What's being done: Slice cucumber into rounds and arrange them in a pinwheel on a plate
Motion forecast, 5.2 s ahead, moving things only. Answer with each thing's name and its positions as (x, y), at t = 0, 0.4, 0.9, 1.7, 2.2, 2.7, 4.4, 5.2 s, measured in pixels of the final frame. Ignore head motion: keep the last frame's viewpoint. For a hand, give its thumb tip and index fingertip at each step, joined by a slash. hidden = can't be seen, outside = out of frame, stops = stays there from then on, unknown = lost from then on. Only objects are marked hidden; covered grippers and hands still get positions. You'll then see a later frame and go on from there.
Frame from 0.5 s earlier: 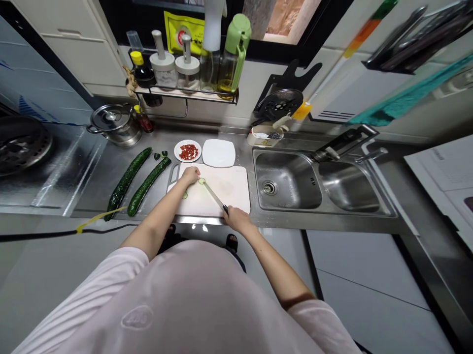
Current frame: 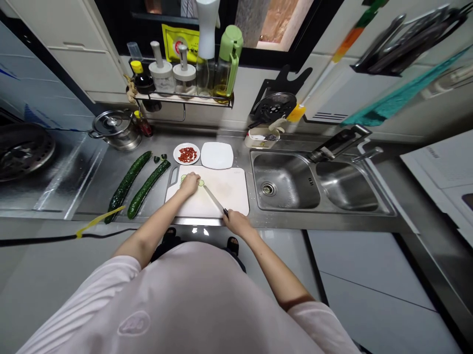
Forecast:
kitchen knife with black handle: (217, 203) (222, 202) (222, 198) (240, 195) (243, 192) (241, 191) (243, 186) (243, 186)
white square plate: (217, 155) (217, 155) (217, 155) (217, 155) (217, 155) (217, 155) (218, 160) (212, 177)
thin cucumber slice: (201, 183) (202, 183) (194, 193) (178, 200) (183, 200) hidden hidden hidden
left hand: (198, 181)/(201, 180) (199, 181)/(201, 181) (192, 194)/(191, 192) (180, 201)/(180, 198) (180, 197)/(180, 196) (198, 179)/(197, 176) unknown
right hand: (225, 216)/(228, 217) (225, 212)/(229, 218) (225, 209)/(229, 216) (241, 202)/(243, 205) (244, 198)/(249, 201) (243, 199)/(250, 200) (233, 164)/(237, 164) (228, 185)/(234, 185)

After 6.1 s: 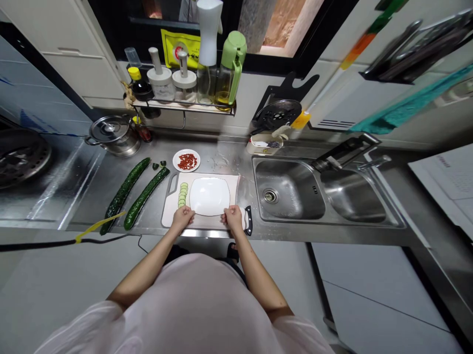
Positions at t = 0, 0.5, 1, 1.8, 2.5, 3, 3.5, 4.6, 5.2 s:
thin cucumber slice: (182, 204) (182, 204) (182, 204) (182, 204) (181, 208) (197, 202) (206, 197) (209, 191) (208, 191)
left hand: (196, 212)/(191, 213) (196, 213)/(191, 214) (189, 212)/(185, 217) (180, 211)/(177, 212) (181, 211)/(179, 211) (197, 201)/(192, 201) (207, 198)/(203, 198) (205, 185)/(209, 199) (208, 186)/(206, 189)
right hand: (225, 210)/(230, 209) (224, 212)/(229, 210) (227, 212)/(232, 207) (228, 210)/(230, 206) (229, 207)/(230, 203) (219, 200)/(218, 197) (208, 199)/(205, 197) (214, 189)/(211, 190) (213, 191)/(211, 192)

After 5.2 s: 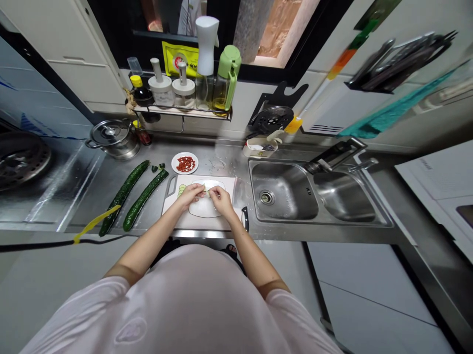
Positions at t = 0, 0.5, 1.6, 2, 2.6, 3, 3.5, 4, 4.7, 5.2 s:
left hand: (206, 187)/(204, 190) (209, 187)/(205, 187) (206, 184)/(206, 180) (205, 185)/(207, 181) (206, 185)/(207, 180) (206, 184)/(207, 180) (206, 185)/(207, 180) (206, 185)/(207, 180) (197, 192)/(198, 188) (177, 208)/(177, 204)
right hand: (211, 191)/(209, 193) (212, 190)/(211, 191) (208, 190)/(208, 188) (208, 191)/(207, 189) (208, 192)/(208, 189) (209, 190)/(208, 187) (209, 191)/(208, 189) (209, 190)/(208, 188) (211, 194)/(209, 190) (217, 208)/(215, 203)

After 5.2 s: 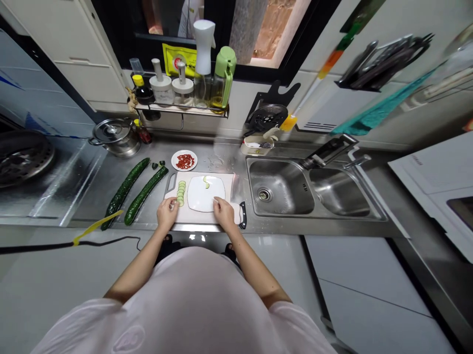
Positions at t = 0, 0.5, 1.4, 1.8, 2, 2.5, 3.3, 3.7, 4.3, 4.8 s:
thin cucumber slice: (180, 203) (180, 203) (180, 202) (193, 189) (199, 187) (200, 188) (202, 189) (203, 187) (198, 185) (198, 185)
left hand: (177, 202)/(177, 199) (178, 204)/(175, 203) (181, 202)/(177, 204) (191, 189)/(186, 188) (196, 187)/(191, 185) (199, 188)/(195, 185) (197, 182)/(205, 197) (201, 186)/(203, 194) (201, 188)/(199, 190) (202, 189)/(199, 189)
right hand: (216, 202)/(214, 198) (226, 207)/(223, 203) (223, 208)/(220, 204) (216, 194)/(214, 189) (212, 185)/(211, 179) (202, 183)/(201, 184) (204, 183)/(204, 186) stops

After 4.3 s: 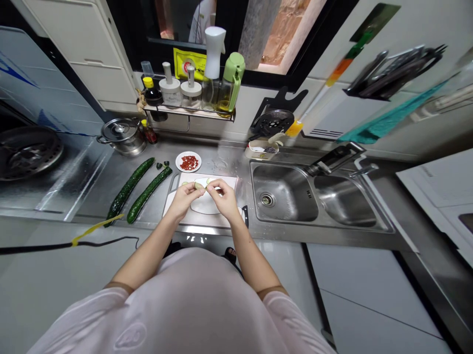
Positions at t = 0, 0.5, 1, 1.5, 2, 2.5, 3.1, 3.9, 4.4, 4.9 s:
thin cucumber slice: (202, 187) (202, 187) (207, 189) (208, 187) (210, 185) (210, 185) (210, 184) (212, 183) stops
left hand: (205, 190)/(202, 192) (207, 191)/(203, 191) (206, 191)/(205, 190) (207, 190)/(206, 188) (206, 186)/(205, 184) (205, 185)/(206, 185) (205, 185)/(204, 182) (207, 190)/(211, 186) stops
right hand: (209, 187)/(208, 190) (209, 186)/(208, 190) (210, 187)/(209, 190) (211, 185)/(210, 187) (213, 183)/(212, 184) (212, 182)/(212, 182) (212, 183)/(213, 181) (214, 182)/(215, 181) stops

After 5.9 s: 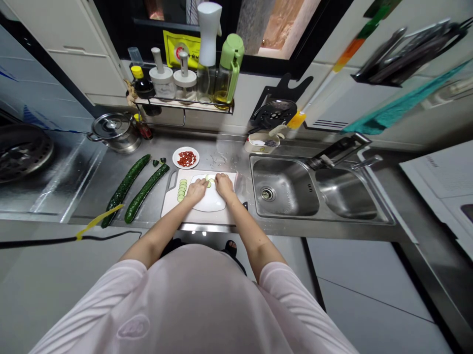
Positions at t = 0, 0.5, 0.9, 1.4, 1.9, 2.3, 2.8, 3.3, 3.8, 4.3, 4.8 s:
left hand: (205, 187)/(209, 184) (206, 187)/(209, 184) (205, 186)/(209, 184) (205, 186)/(208, 183) (193, 195)/(196, 190) (176, 203)/(178, 198) (176, 203)/(174, 199) (179, 201)/(175, 200) (181, 200)/(177, 200) (181, 200)/(178, 200) (183, 196)/(178, 194)
right hand: (216, 180)/(216, 179) (215, 183)/(214, 183) (212, 187)/(210, 186) (215, 195)/(213, 191) (237, 217)/(231, 220) (226, 216)/(222, 221) (223, 216)/(220, 216) stops

